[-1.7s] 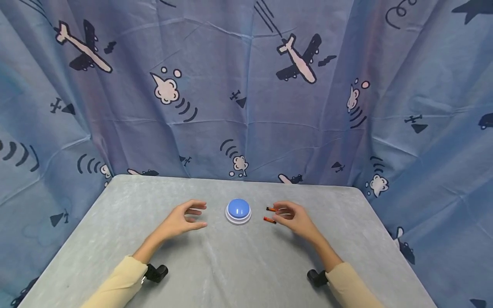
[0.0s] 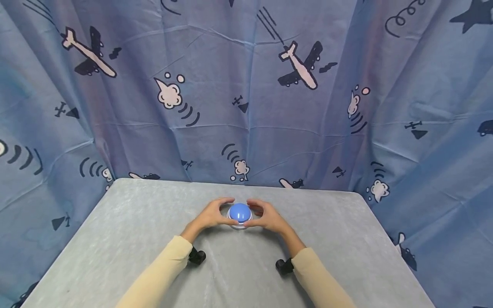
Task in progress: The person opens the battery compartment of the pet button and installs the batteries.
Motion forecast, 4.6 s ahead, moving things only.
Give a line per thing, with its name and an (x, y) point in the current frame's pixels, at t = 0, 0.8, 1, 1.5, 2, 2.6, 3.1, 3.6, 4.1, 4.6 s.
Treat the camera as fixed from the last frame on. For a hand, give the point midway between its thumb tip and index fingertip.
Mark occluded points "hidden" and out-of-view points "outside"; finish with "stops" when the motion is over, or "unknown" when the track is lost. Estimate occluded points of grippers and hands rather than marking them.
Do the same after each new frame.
blue and white pet button: (240, 215) (238, 216) (239, 217) (239, 220) (242, 223) (246, 223) stops
left hand: (244, 210) (245, 212) (246, 212) (248, 215) (249, 219) (254, 219) (256, 219) stops
right hand: (254, 212) (252, 214) (252, 214) (254, 218) (256, 221) (260, 221) stops

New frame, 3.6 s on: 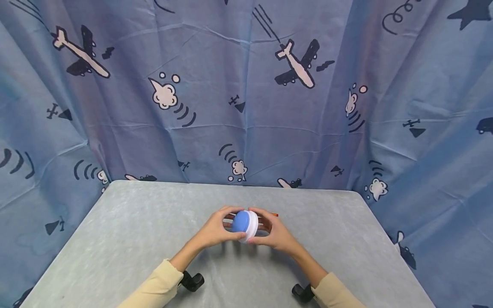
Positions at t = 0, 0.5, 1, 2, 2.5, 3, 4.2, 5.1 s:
left hand: (254, 221) (254, 219) (257, 220) (255, 222) (250, 227) stops
right hand: (257, 224) (256, 223) (258, 223) (258, 226) (257, 229) (254, 230) (247, 227) (247, 227)

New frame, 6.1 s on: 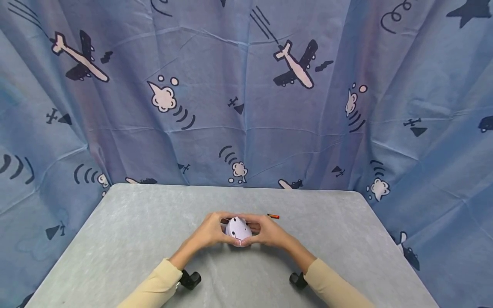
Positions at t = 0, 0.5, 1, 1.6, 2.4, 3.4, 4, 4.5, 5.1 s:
white battery cover: (240, 235) (241, 232) (244, 230) (244, 226) (263, 222) (283, 232) (285, 239) (286, 243) (287, 245)
right hand: (248, 229) (250, 232) (253, 232) (255, 229) (274, 225) (294, 234) (295, 241) (295, 244) (296, 245)

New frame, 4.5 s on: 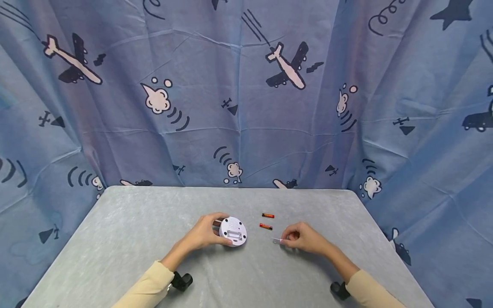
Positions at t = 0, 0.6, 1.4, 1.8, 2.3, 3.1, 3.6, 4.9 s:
orange and black battery: (268, 216) (268, 216) (268, 216) (268, 216) (268, 216) (269, 215) (271, 215) (259, 223)
right hand: (290, 242) (291, 244) (287, 236) (284, 221) (281, 216) (282, 217) (285, 217) (274, 225)

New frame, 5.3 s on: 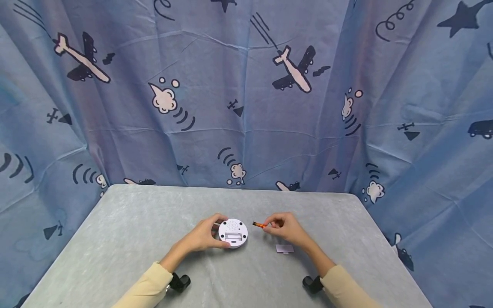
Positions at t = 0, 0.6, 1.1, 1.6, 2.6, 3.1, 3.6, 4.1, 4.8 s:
orange and black battery: (259, 225) (246, 228) (242, 234) (234, 235) stops
right hand: (273, 227) (259, 230) (255, 233) (248, 235) (247, 227) (247, 228) (250, 227) (267, 222) (281, 226)

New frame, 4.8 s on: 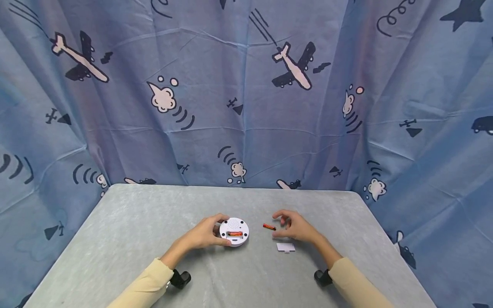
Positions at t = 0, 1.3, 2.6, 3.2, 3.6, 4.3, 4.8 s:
orange and black battery: (269, 227) (271, 227) (255, 226) (239, 225) (232, 230) (232, 234) (232, 237)
right hand: (281, 225) (281, 227) (267, 225) (251, 225) (245, 229) (244, 234) (244, 235)

